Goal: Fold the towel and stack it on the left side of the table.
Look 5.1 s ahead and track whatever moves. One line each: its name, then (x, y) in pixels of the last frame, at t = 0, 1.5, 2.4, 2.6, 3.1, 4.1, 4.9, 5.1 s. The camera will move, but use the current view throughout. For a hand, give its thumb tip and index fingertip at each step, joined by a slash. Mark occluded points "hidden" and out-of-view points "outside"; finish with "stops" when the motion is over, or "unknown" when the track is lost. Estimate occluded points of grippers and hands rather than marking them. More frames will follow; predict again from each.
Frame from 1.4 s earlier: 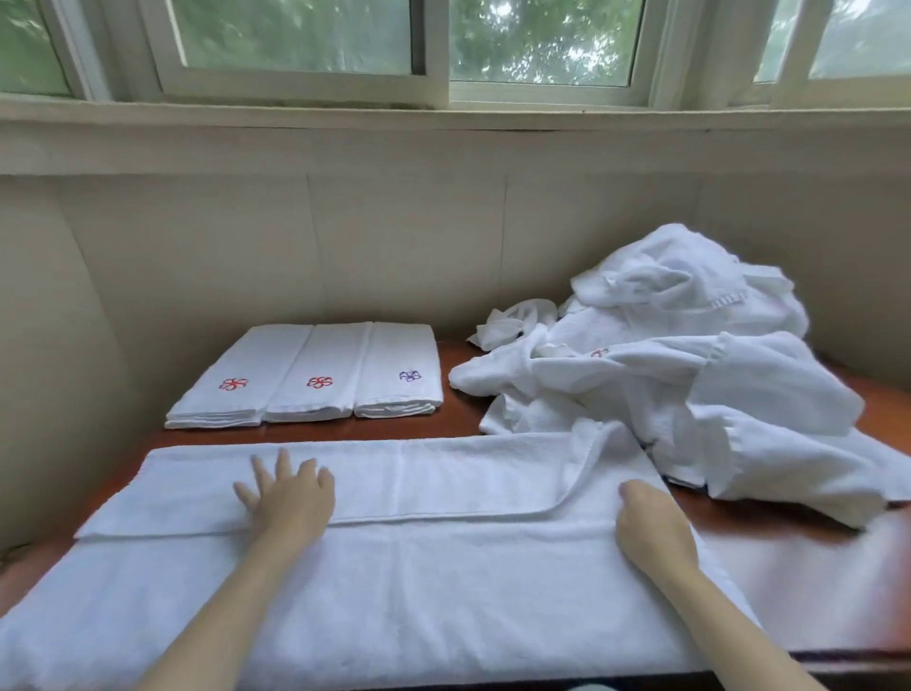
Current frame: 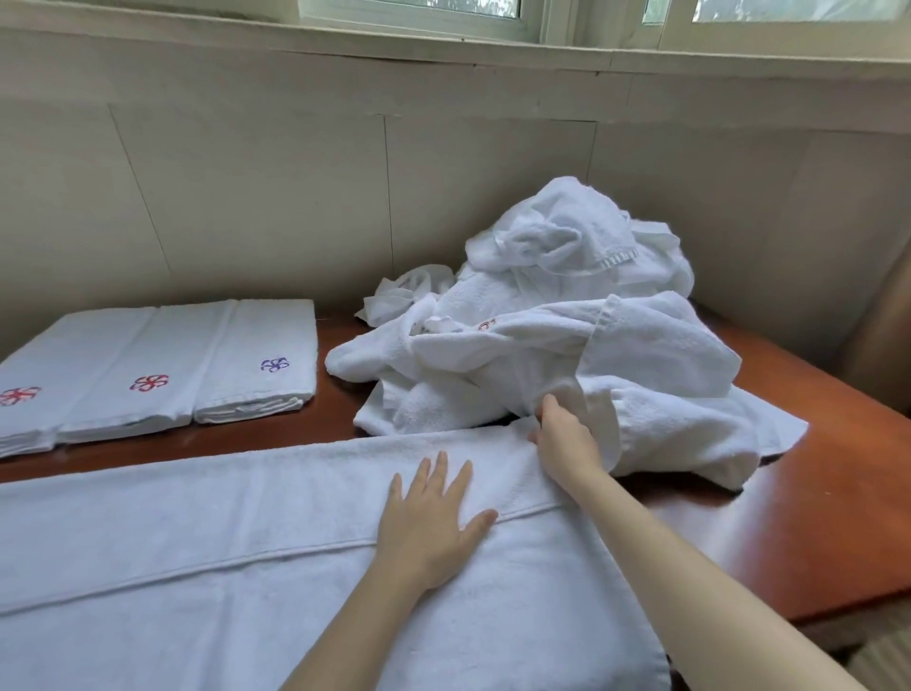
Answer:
white towel with blue flower: (299, 563) (221, 573) (208, 549) (200, 517) (239, 500) (232, 584) (252, 585) (239, 590)
left hand: (489, 508)/(468, 455) outside outside outside outside (200, 528)/(207, 487) (308, 532)/(307, 483) (315, 578)/(320, 503)
right hand: (544, 431)/(541, 419) (149, 614)/(155, 555) (235, 557)/(214, 541) (259, 468)/(260, 473) (281, 427)/(298, 427) (547, 515)/(548, 513) (573, 513)/(581, 515) (567, 501)/(563, 497)

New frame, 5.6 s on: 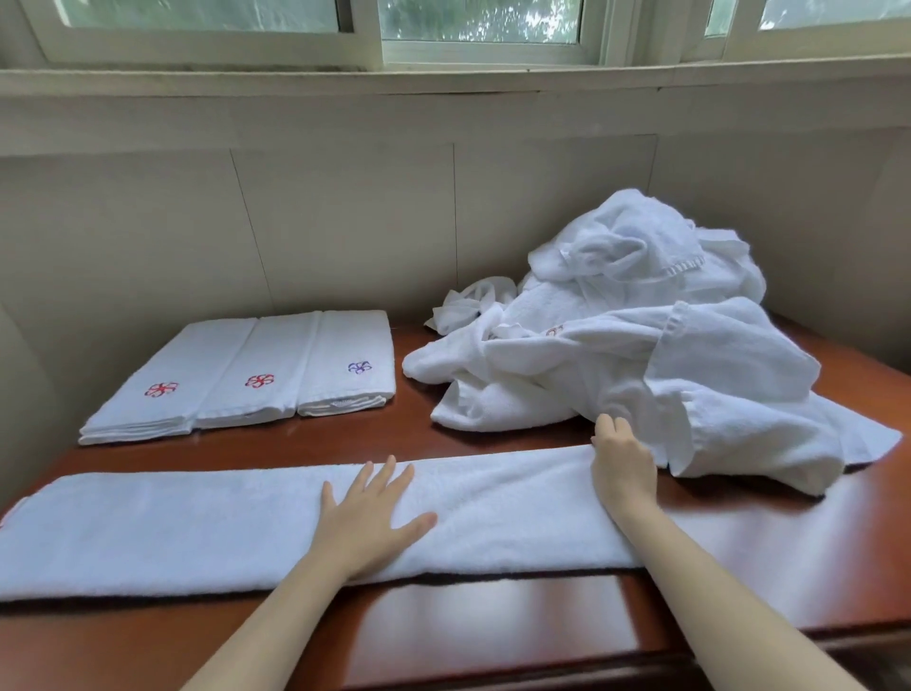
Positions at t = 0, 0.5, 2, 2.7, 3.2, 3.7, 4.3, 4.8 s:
white towel with blue flower: (320, 524) (317, 529) (411, 528) (483, 517) (466, 513) (436, 500) (442, 537) (420, 549)
left hand: (433, 513)/(411, 462) (418, 548)/(407, 480) (282, 494)/(287, 460) (383, 503)/(329, 502) (369, 487)/(321, 501) (377, 505)/(352, 478) (382, 511)/(352, 499) (342, 490)/(315, 453)
right hand: (611, 442)/(606, 438) (567, 453)/(554, 441) (436, 493)/(430, 492) (630, 501)/(603, 483) (575, 467)/(588, 412) (507, 489)/(507, 451) (491, 536)/(510, 541) (410, 485)/(389, 451)

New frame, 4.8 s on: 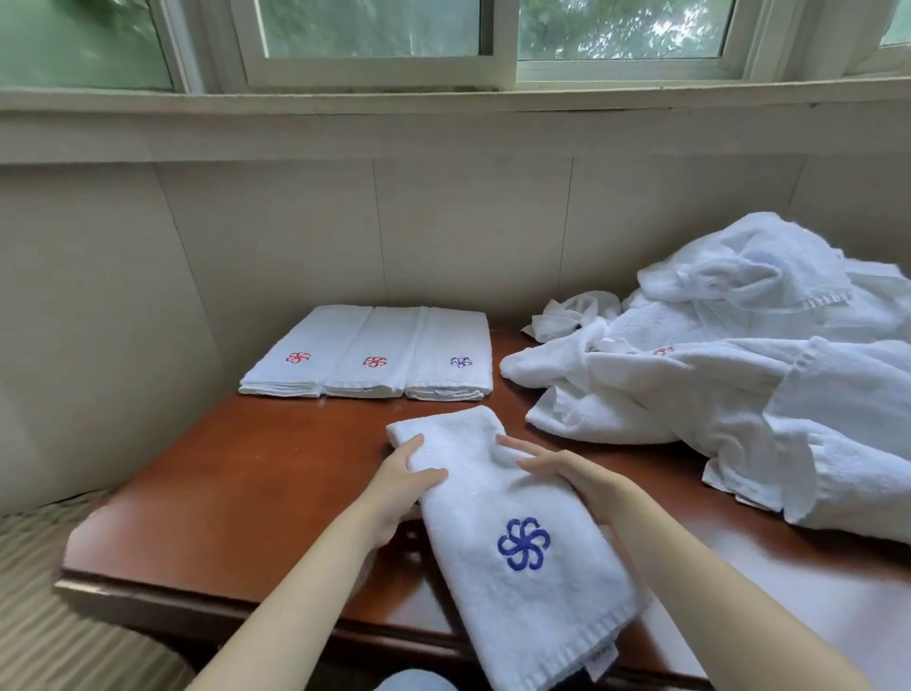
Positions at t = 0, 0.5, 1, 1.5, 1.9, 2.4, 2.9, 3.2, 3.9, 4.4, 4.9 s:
white towel with blue flower: (512, 534) (307, 302) (332, 352) (338, 354) (334, 356) (338, 362) (334, 360) (336, 360) (335, 362) (329, 356) (319, 338)
left hand: (448, 467)/(426, 431) (256, 231)/(255, 240) (277, 361)/(272, 362) (271, 366)/(267, 360) (265, 369)/(262, 349) (261, 366)/(267, 361) (267, 359)/(274, 328) (294, 343)/(291, 341) (316, 358)/(328, 342) (312, 358)/(324, 343) (291, 442)/(288, 419)
right hand: (513, 473)/(492, 440) (336, 266)/(333, 238) (349, 311)/(361, 302) (356, 315)/(352, 310) (329, 318)/(343, 315) (361, 308)/(361, 304) (312, 316)/(315, 309) (308, 317)/(310, 313) (295, 330)/(293, 324) (329, 336)/(326, 328) (317, 445)/(309, 440)

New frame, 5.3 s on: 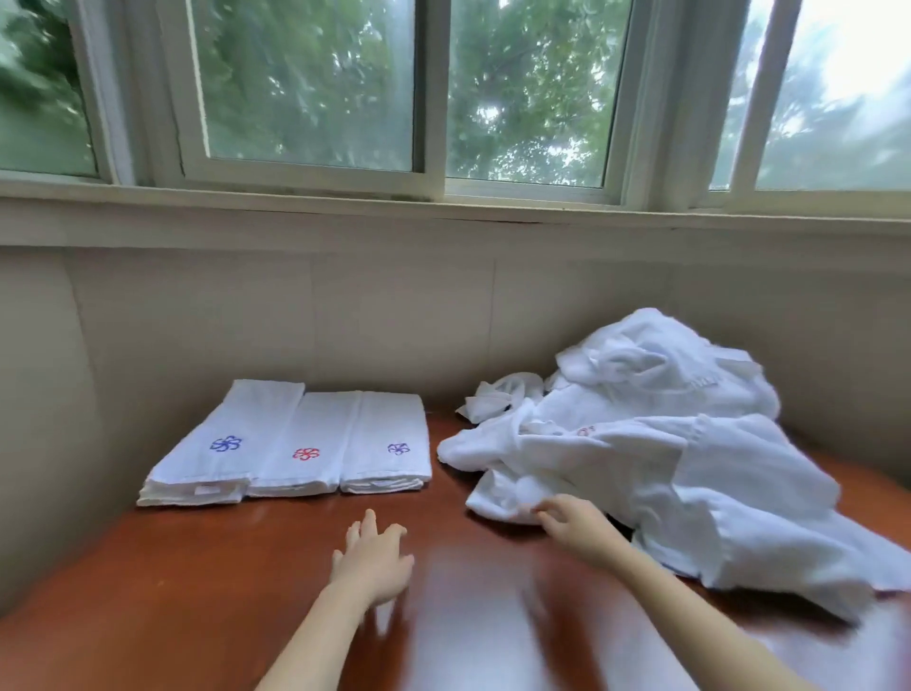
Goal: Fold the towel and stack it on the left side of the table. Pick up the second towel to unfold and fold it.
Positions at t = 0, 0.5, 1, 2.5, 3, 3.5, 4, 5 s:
white towel with red flower: (769, 549) (786, 559) (740, 577) (432, 627) (405, 601) (406, 597) (401, 643) (129, 617)
crumpled white towel: (683, 463) (683, 463) (683, 463) (555, 501) (652, 452) (688, 534) stops
left hand: (409, 549)/(405, 523) (598, 550)/(595, 523) (640, 535)/(654, 536) (436, 623)/(437, 597) (362, 551)/(355, 518) (393, 542)/(381, 524) (208, 511)/(219, 517) (100, 360)/(105, 366)
right hand: (540, 516)/(533, 517) (708, 556)/(725, 544) (652, 583)/(635, 570) (541, 517)/(536, 497) (751, 436)/(776, 429) (520, 581)/(520, 526) (514, 587)/(523, 581) (432, 411)/(435, 419)

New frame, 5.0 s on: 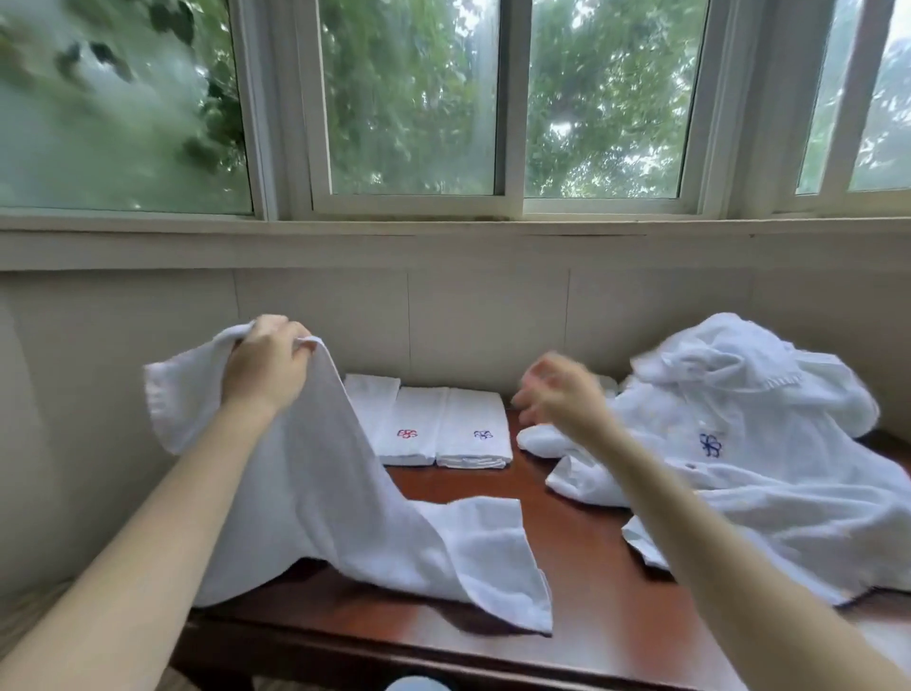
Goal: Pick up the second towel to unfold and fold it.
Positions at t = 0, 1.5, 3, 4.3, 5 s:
white towel with red flower: (335, 492) (448, 558) (426, 536) (431, 562) (453, 577)
left hand: (303, 338)/(302, 344) (380, 513)/(360, 484) (285, 444)/(282, 441) (217, 502)/(198, 501) (528, 522)/(521, 508)
right hand: (521, 382)/(524, 387) (517, 501)/(525, 473) (539, 458)/(543, 448) (510, 517)/(506, 517) (624, 526)/(627, 512)

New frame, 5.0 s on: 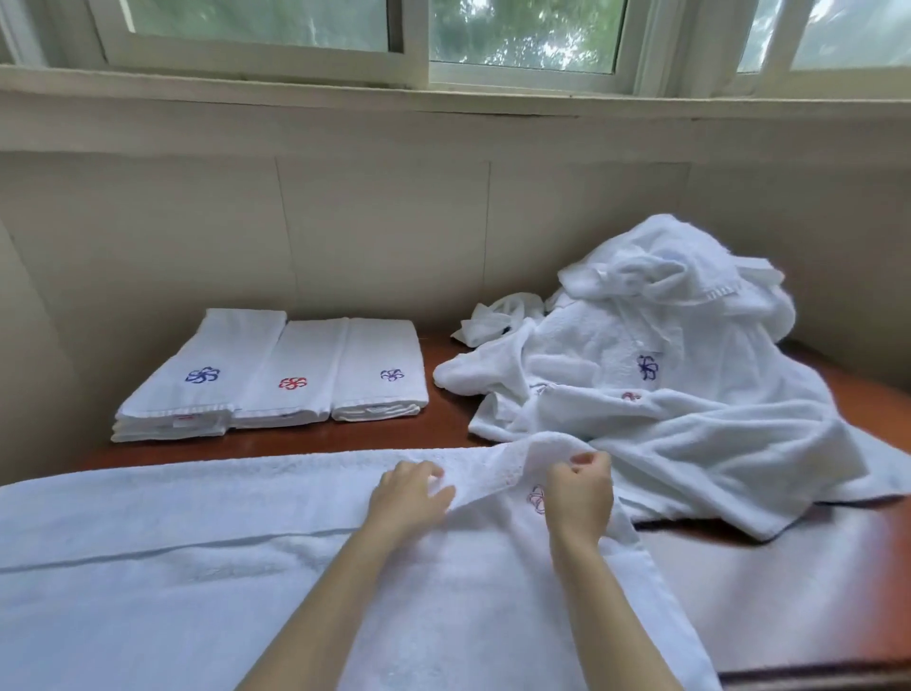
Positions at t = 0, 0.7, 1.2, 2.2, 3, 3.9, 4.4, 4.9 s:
white towel with red flower: (356, 570) (386, 538) (396, 562) (404, 554) (454, 556) (394, 530) (377, 487) (398, 495)
left hand: (451, 484)/(441, 465) (514, 503)/(489, 453) (492, 463)/(490, 492) (532, 530)/(511, 476) (291, 564)/(283, 513) outside (100, 453)/(97, 468) (350, 468)/(338, 447)
right hand: (564, 477)/(567, 459) (623, 426)/(627, 421) (598, 451)/(600, 435) (668, 468)/(670, 440) (368, 594)/(366, 561) (350, 593)/(344, 592) (406, 430)/(417, 434) (451, 449)/(469, 438)

